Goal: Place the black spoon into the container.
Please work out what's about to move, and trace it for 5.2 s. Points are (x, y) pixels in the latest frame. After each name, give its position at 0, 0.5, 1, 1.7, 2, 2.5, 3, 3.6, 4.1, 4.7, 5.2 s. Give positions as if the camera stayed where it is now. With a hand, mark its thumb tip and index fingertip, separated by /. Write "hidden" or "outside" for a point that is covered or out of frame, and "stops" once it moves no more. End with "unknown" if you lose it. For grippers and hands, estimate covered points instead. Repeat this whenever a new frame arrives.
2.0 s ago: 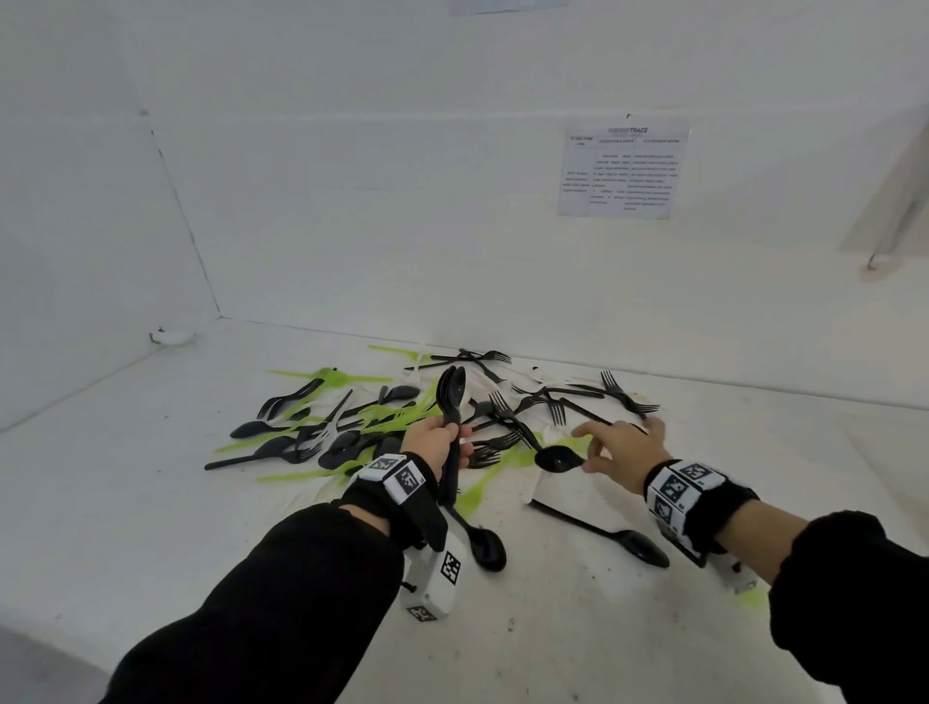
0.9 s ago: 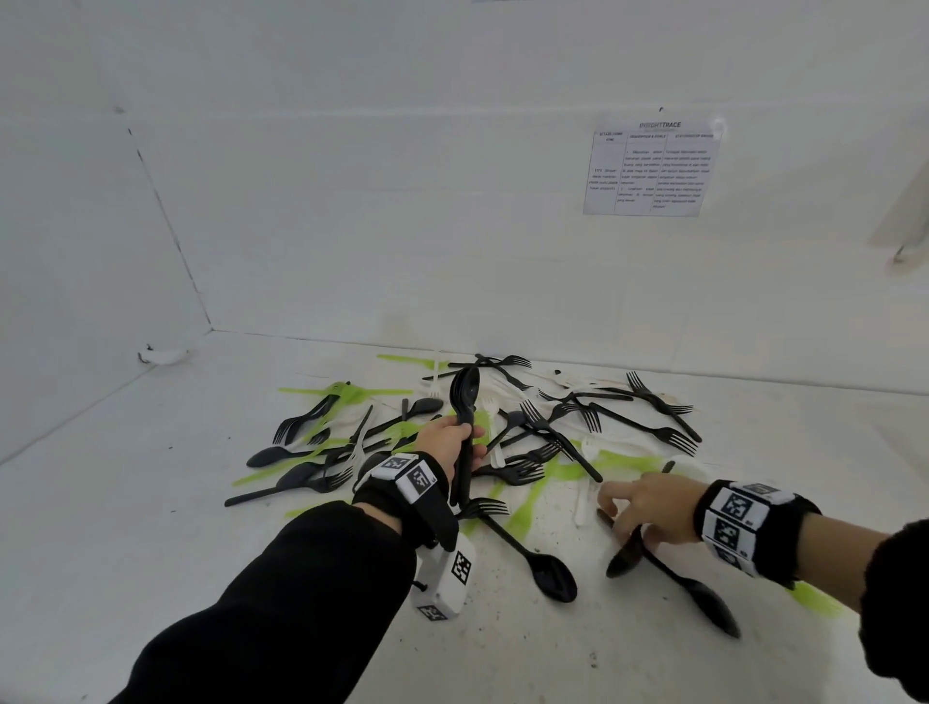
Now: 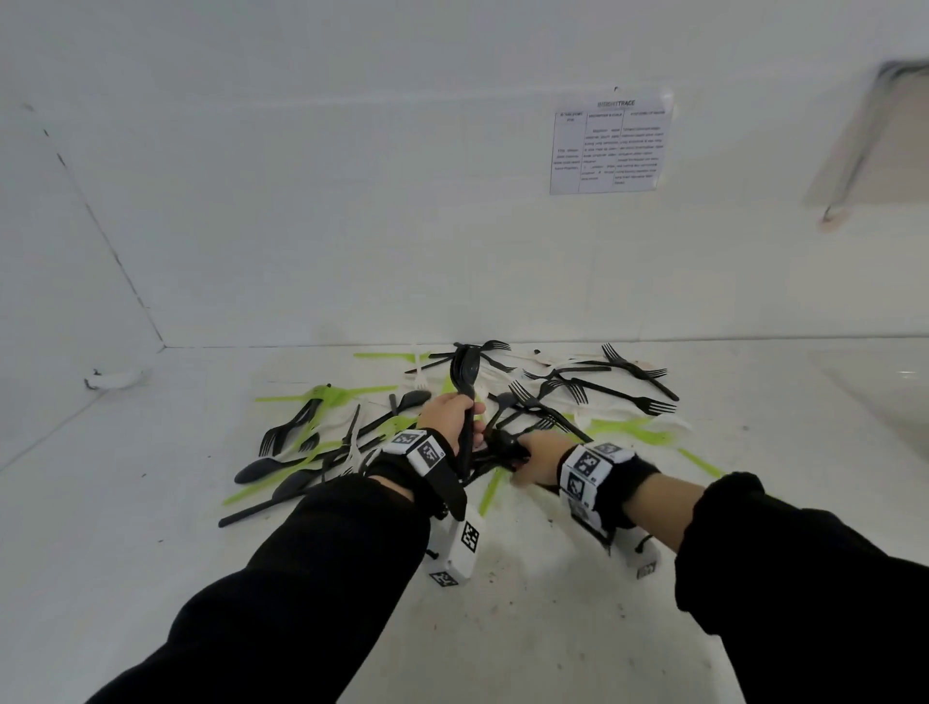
bunch of black plastic spoons: (464, 406) (438, 406) (421, 402) (461, 401) (450, 406) (450, 405) (464, 395) (481, 400) (482, 405) (436, 397) (428, 399)
black plastic spoon: (515, 453) (528, 412) (505, 456) (492, 389) (496, 406) (489, 412) (493, 392) (512, 394) (485, 398) hidden hidden
black plastic spoon: (525, 464) (514, 416) (481, 475) (464, 376) (464, 371) (456, 381) (469, 384) hidden hidden hidden hidden
black plastic spoon: (539, 525) (539, 525) (503, 475) (473, 404) (461, 402) (456, 407) hidden hidden hidden hidden hidden
left hand: (465, 404)/(476, 401) (438, 407)/(447, 406) (421, 402)/(430, 399) (459, 399)/(474, 396) (452, 405)/(461, 399) (452, 400)/(463, 400) (465, 385)/(476, 390) (485, 404)/(493, 397) (478, 401)/(492, 394) (438, 394)/(447, 387) (432, 397)/(439, 387)
right hand: (511, 477)/(512, 461) (524, 423)/(527, 427) (510, 458)/(488, 451) (457, 394)/(475, 403) (459, 395)/(464, 402) (465, 393)/(463, 401) (479, 399)/(479, 389) (508, 393)/(492, 393) (482, 394)/(492, 392) (510, 418)/(489, 418) (481, 398)/(512, 391)

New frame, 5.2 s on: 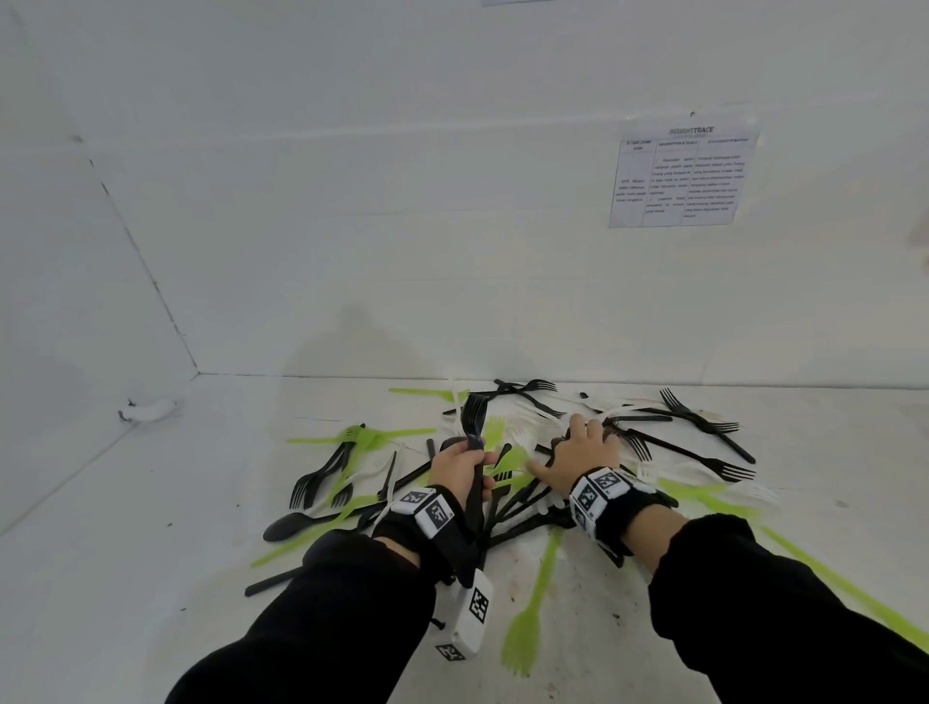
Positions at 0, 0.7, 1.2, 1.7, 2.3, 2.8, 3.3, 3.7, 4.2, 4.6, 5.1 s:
bunch of black plastic spoons: (473, 457) (477, 450) (469, 457) (407, 456) (377, 456) (345, 462) (337, 465) (352, 457) (360, 449) (352, 443) (360, 442)
black plastic spoon: hidden hidden hidden (470, 517) (494, 403) (437, 401) (443, 485) (455, 409) (417, 482) (420, 454) (469, 382)
black plastic spoon: hidden hidden hidden hidden (431, 505) (431, 505) (432, 492) (444, 412) (412, 491) (413, 456) (466, 375)
black plastic spoon: hidden hidden hidden hidden hidden (408, 516) (408, 516) (408, 516) (409, 513) (407, 467) (454, 390)
left hand: (478, 455)/(487, 446) (481, 445)/(490, 439) (475, 453)/(487, 449) (406, 447)/(417, 446) (378, 444)/(387, 441) (344, 450)/(355, 447) (337, 454)/(347, 450) (354, 448)/(362, 445) (359, 438)/(372, 435) (349, 434)/(362, 427) (358, 436)/(371, 430)
right hand: (531, 456)/(563, 445) (567, 424)/(571, 424) (481, 462)/(480, 444) (484, 506)/(450, 502) (481, 409)/(491, 404) (429, 413)/(430, 412) (448, 498)/(448, 486) (440, 421)/(440, 430) (420, 508)/(432, 491) (418, 464)/(418, 455) (451, 378)/(450, 386)

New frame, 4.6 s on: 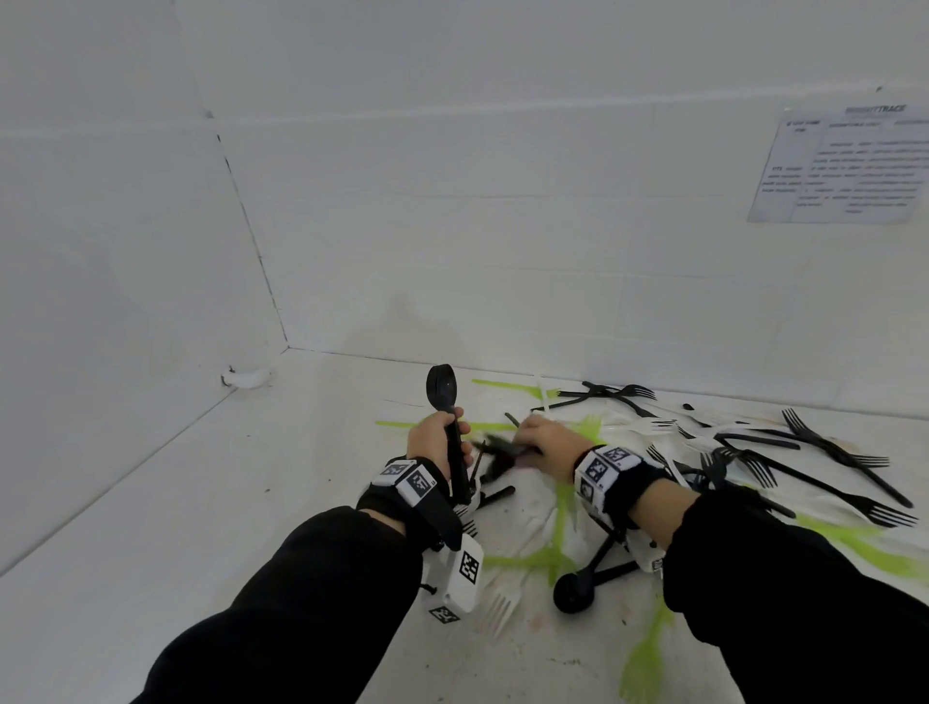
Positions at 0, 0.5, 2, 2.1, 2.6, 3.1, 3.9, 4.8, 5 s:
bunch of black plastic spoons: (451, 431) (459, 431) (571, 467) (579, 474) (594, 487) (510, 471) (405, 439) (348, 433) (355, 435)
black plastic spoon: (405, 505) (405, 505) (405, 505) (405, 505) (405, 505) (405, 505) hidden (386, 507) (394, 507)
black plastic spoon: hidden hidden (400, 548) (400, 548) (400, 548) (430, 532) (472, 511) (396, 496) (403, 497)
black plastic spoon: (515, 450) (577, 380) hidden hidden hidden hidden hidden hidden hidden
black plastic spoon: (505, 451) (572, 372) hidden hidden hidden hidden hidden hidden hidden
black plastic spoon: (504, 463) (564, 387) hidden hidden hidden hidden hidden hidden hidden
left hand: (448, 421)/(464, 416) (456, 425)/(472, 419) (576, 469)/(582, 452) (584, 473)/(594, 455) (619, 489)/(615, 467) (524, 477)/(527, 459) (415, 439)/(421, 435) (356, 436)/(362, 428) (361, 438)/(366, 430)
right hand: (514, 460)/(512, 451) (557, 374)/(557, 382) (568, 447)/(562, 452) (571, 451)/(566, 460) (577, 436)/(565, 458) (527, 430)/(512, 456) (480, 496)/(461, 493) (400, 505)/(401, 498) (406, 507)/(401, 497)

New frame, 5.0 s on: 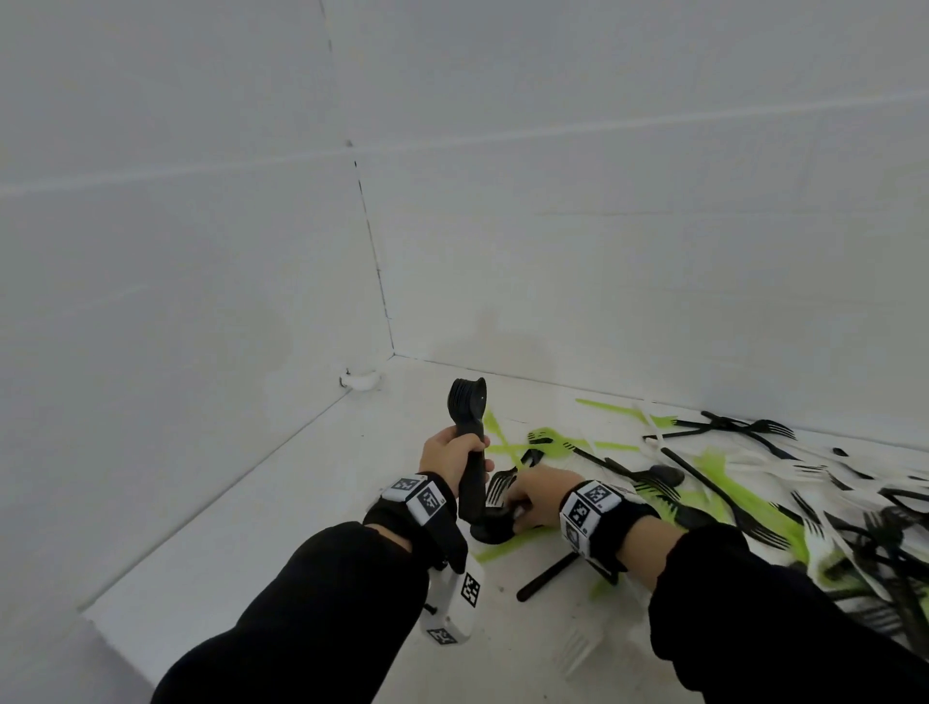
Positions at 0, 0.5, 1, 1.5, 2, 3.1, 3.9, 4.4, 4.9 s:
bunch of black plastic spoons: (470, 447) (517, 446) (622, 470) (640, 474) (602, 457) (627, 459) (685, 484) (702, 487) (741, 500)
black plastic spoon: (504, 523) (583, 438) (648, 440) hidden hidden hidden hidden hidden hidden
black plastic spoon: (511, 514) (575, 435) (642, 433) hidden hidden hidden hidden hidden hidden
black plastic spoon: (642, 475) hidden hidden hidden (651, 474) (700, 450) (733, 479) (757, 480) (810, 480)
black plastic spoon: hidden hidden hidden hidden (679, 511) (692, 440) (741, 493) (785, 480) (829, 481)
left hand: (475, 450)/(483, 443) (524, 445)/(531, 442) (630, 462)/(639, 453) (656, 479)/(658, 464) (615, 460)/(618, 452) (643, 463)/(643, 454) (695, 487)/(705, 481) (715, 489)/(721, 481) (751, 497)/(762, 493)
right hand: (514, 525)/(508, 513) (572, 447)/(580, 441) (626, 437)/(634, 452) (659, 447)/(649, 462) (670, 481)/(636, 455) (721, 449)/(703, 437) (741, 457)/(731, 440) (766, 446)/(760, 431) (849, 453)/(836, 426)

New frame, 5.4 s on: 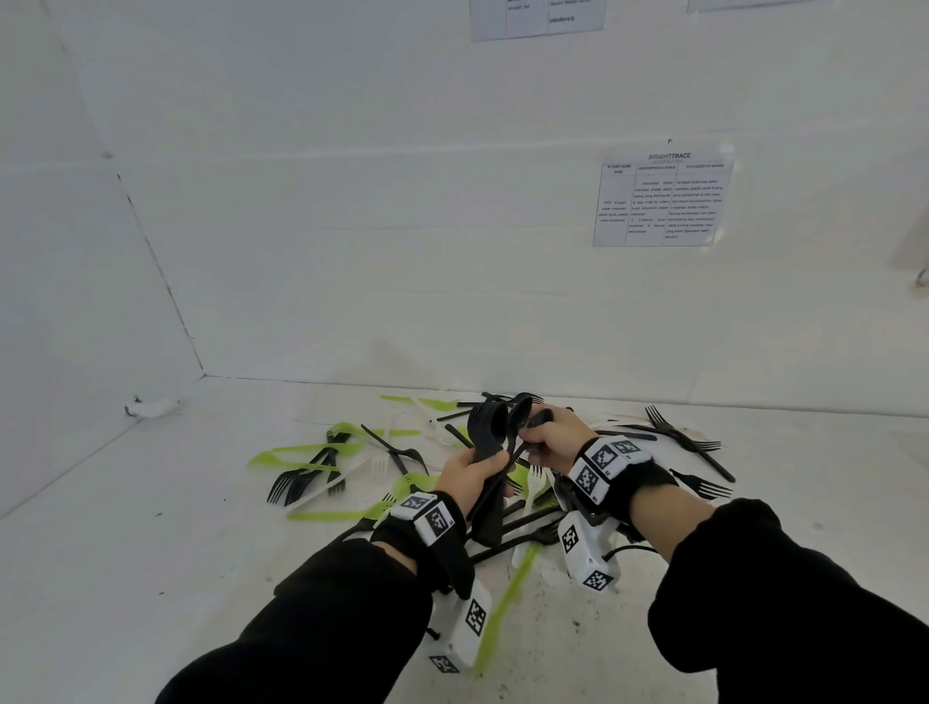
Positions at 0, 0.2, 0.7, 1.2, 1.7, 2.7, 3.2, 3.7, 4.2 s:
bunch of black plastic spoons: (488, 470) (495, 479) (490, 487) (455, 487) (391, 468) (367, 465) (386, 452) (436, 468) (470, 478)
black plastic spoon: (468, 541) (468, 541) (468, 541) (468, 541) (468, 541) (469, 454) (470, 412) (476, 440) (521, 449)
black plastic spoon: (427, 499) (427, 499) (427, 499) (427, 499) (427, 499) (427, 518) (466, 436) (474, 425) (500, 463)
left hand: (507, 457)/(507, 462) (513, 468)/(511, 470) (502, 475)/(508, 480) (475, 469)/(476, 480) (412, 459)/(409, 460) (384, 451)/(385, 457) (402, 439)/(400, 441) (452, 461)/(450, 454) (483, 474)/(484, 457)
right hand: (522, 438)/(517, 424) (511, 438)/(514, 419) (502, 433)/(513, 418) (465, 433)/(459, 414) (454, 469)/(438, 468) (435, 497)/(411, 496) (451, 436)/(461, 422) (469, 436)/(478, 435) (493, 445)/(503, 452)

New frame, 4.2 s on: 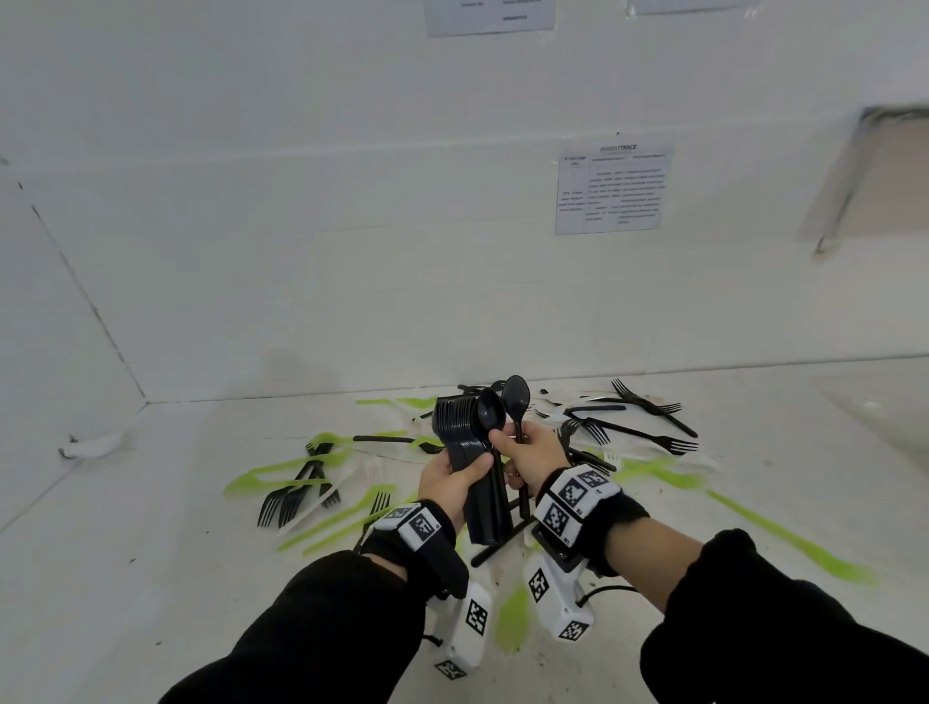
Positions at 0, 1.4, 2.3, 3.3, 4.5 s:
bunch of black plastic spoons: (476, 467) (533, 486) (513, 483) (554, 495) (864, 464)
black plastic spoon: (520, 433) (572, 489) hidden hidden hidden
left hand: (489, 462)/(488, 446) (557, 485)/(544, 470) (536, 481)/(529, 472) (578, 514)/(559, 476) (874, 492)/(881, 512)
right hand: (492, 433)/(504, 438) (565, 476)/(540, 478) (590, 463)/(568, 470) (520, 479)/(540, 474) (844, 467)/(838, 451)

